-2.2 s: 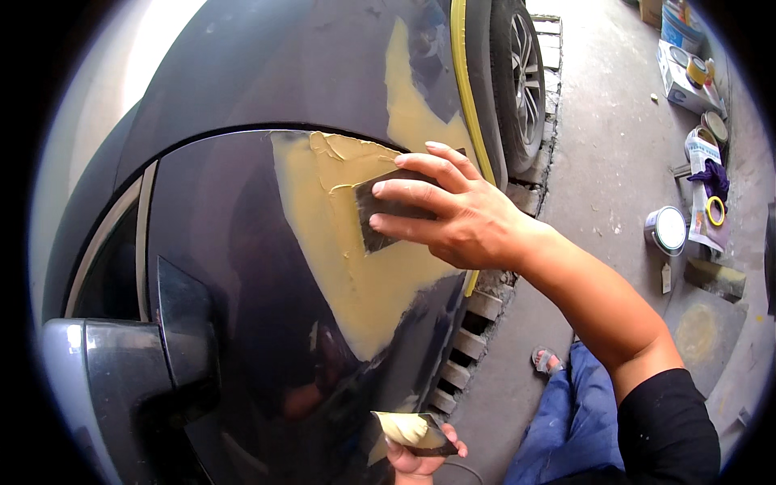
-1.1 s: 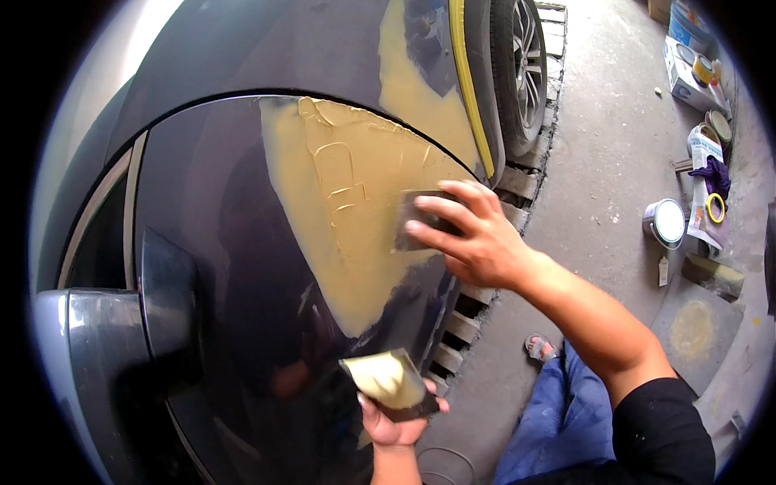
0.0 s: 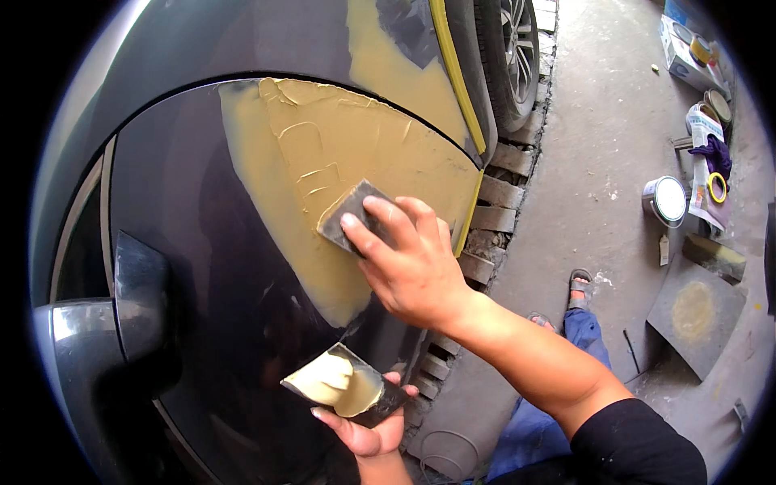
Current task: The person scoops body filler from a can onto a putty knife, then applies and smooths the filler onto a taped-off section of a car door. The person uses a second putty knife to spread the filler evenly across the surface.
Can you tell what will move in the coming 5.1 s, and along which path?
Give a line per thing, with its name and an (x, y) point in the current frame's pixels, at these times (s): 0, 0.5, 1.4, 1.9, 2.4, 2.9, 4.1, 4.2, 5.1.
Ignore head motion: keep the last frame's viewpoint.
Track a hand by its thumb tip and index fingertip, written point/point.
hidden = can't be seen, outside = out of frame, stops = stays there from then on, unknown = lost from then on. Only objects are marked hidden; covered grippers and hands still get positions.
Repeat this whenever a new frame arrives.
dark metal putty scraper: (364, 223) (378, 196) (414, 199) (426, 187) (394, 189) (418, 182) (472, 255) (482, 209) (425, 156)
metal putty scraper heaped with yellow filler: (344, 386) (358, 392) (365, 384) (367, 380) (368, 378) (368, 383) (389, 298) (372, 301) (357, 335)
left hand: (311, 414)/(336, 365) (327, 417)/(353, 372) (332, 403)/(357, 364) (333, 398)/(358, 360) (334, 396)/(362, 358) (335, 398)/(364, 364) (373, 337)/(381, 283) (349, 340)/(355, 280) (320, 360)/(356, 311)
right hand: (373, 261)/(353, 222) (383, 239)/(369, 198) (407, 235)/(415, 194) (413, 218)/(423, 179) (385, 230)/(398, 184) (412, 213)/(423, 176) (491, 288)/(481, 260) (488, 237)/(477, 214) (414, 175)/(428, 148)

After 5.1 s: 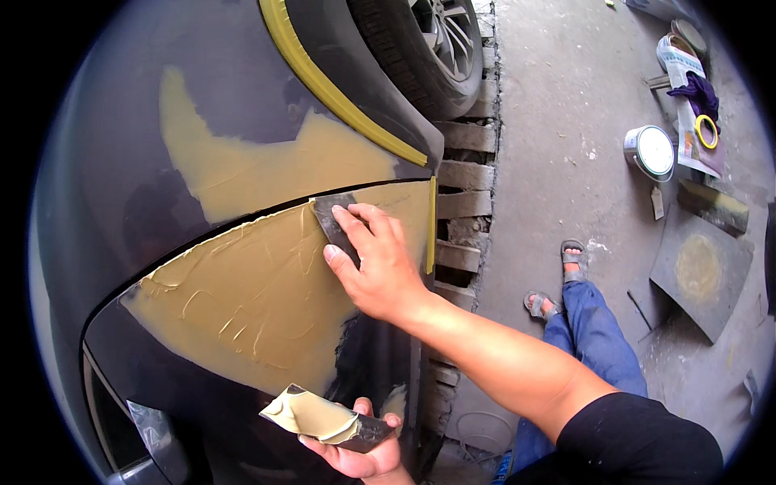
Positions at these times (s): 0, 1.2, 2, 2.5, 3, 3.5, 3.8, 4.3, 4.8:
dark metal putty scraper: (341, 226) (374, 283) (348, 271) (366, 262) (379, 279) (381, 305) (357, 331) (340, 337) (334, 347)
metal putty scraper heaped with yellow filler: (325, 420) hidden (350, 428) (354, 430) (358, 432) (362, 434) (366, 432) (362, 442) hidden
right hand: (335, 253)/(343, 214) (374, 303)/(371, 267) (354, 306)/(352, 269) (367, 293)/(369, 256) (379, 309)/(378, 277) (383, 331)/(378, 301) (360, 356)/(354, 326) (343, 366)/(335, 334) (342, 376)/(331, 346)

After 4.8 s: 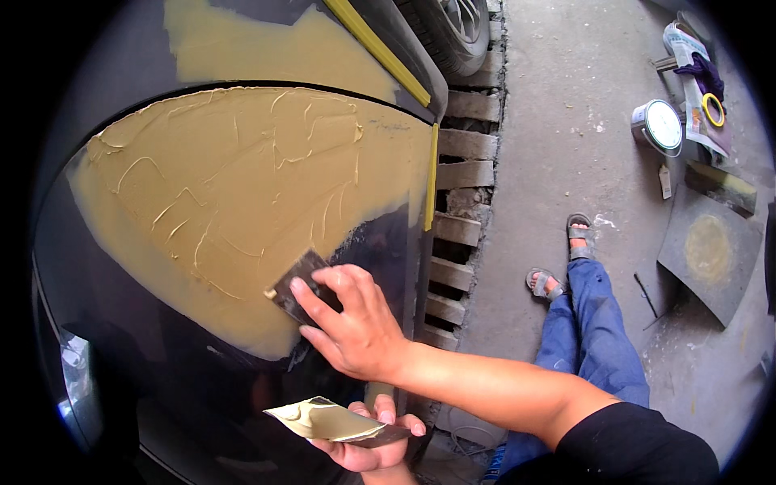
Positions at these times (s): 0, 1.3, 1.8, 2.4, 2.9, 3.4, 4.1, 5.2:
dark metal putty scraper: (307, 289) (395, 346) (606, 171) hidden hidden hidden hidden (397, 146)
metal putty scraper heaped with yellow filler: hidden (400, 372) (416, 340) outside hidden hidden hidden (407, 338)
right hand: (316, 330)/(303, 284) (444, 359)/(404, 334) (665, 209)/(584, 149) unknown

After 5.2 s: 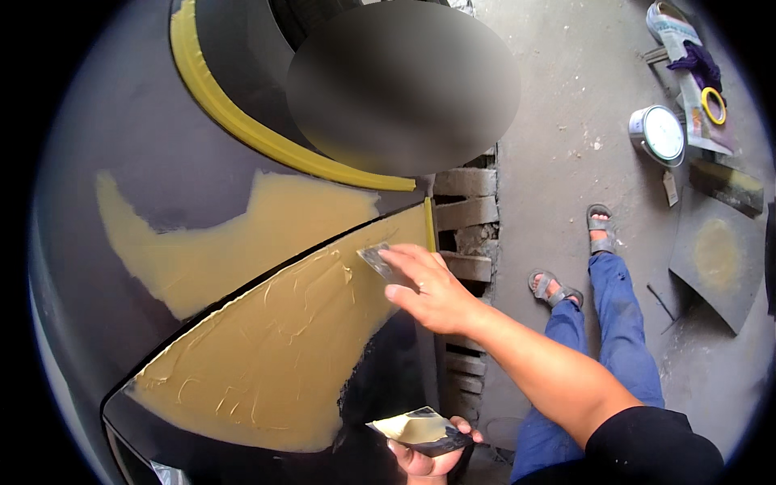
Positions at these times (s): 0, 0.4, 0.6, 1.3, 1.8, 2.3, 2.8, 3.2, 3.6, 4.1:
dark metal putty scraper: (388, 268) (361, 264) (354, 267) (375, 284) (380, 281) (386, 338) (384, 278) (390, 249) (388, 244) (396, 251)
metal putty scraper heaped with yellow filler: (418, 432) (411, 430) (413, 430) (413, 428) (410, 429) (405, 429) (411, 431) (413, 427) (414, 422) (413, 416)
right hand: (394, 292)/(390, 252) (364, 293)/(365, 251) (358, 296)/(357, 253) (378, 309)/(374, 271) (384, 308)/(380, 269) (389, 363)/(380, 327) (389, 302)/(385, 265) (391, 270)/(393, 235) (392, 272)/(392, 237) (397, 273)/(397, 240)

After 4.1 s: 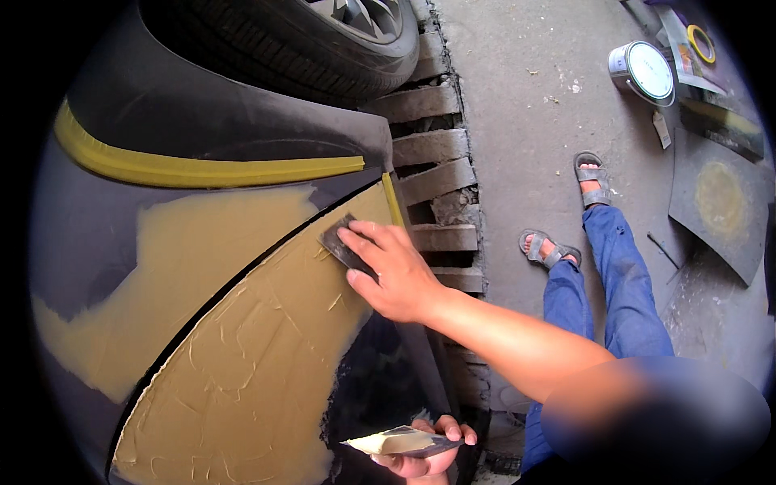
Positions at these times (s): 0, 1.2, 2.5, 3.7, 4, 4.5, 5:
dark metal putty scraper: (350, 246) (369, 237) (415, 321) (357, 318) (381, 305) (373, 312) (387, 291)
metal putty scraper heaped with yellow filler: (403, 443) (418, 426) (402, 360) (462, 394) (466, 400) (465, 409) (465, 408)
left hand: (373, 458)/(408, 435) (388, 441)/(428, 414) (375, 389)/(392, 339) (440, 421)/(449, 383) (442, 427)/(455, 386) (441, 435)/(452, 395) (442, 435)/(451, 396)
right hand: (357, 273)/(350, 231) (393, 254)/(359, 244) (446, 347)/(419, 318) (388, 328)/(357, 341) (410, 317)/(377, 325) (402, 325)/(368, 334) (408, 296)/(376, 310)

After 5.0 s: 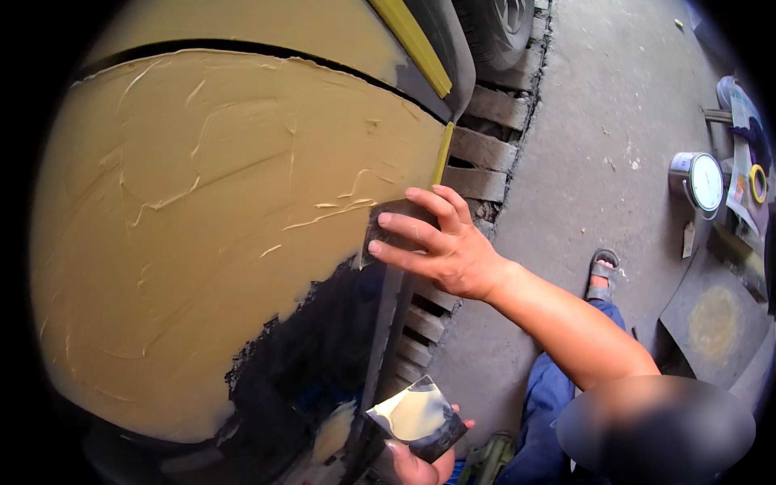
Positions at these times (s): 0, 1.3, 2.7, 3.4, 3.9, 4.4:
dark metal putty scraper: (400, 234) (399, 254) (420, 206) (420, 150) (433, 154) hidden
metal putty scraper heaped with yellow filler: (417, 418) (418, 423) (425, 415) (431, 406) stops
left hand: (378, 442)/(404, 399) (382, 448)/(402, 404) (382, 433)/(416, 395) (381, 416)/(422, 380) (381, 414)/(425, 374) (382, 413)/(427, 372)
right hand: (418, 255)/(378, 249) (420, 280)/(381, 267) (435, 232)/(403, 217) (438, 190)/(409, 162) (433, 178)/(434, 147) unknown

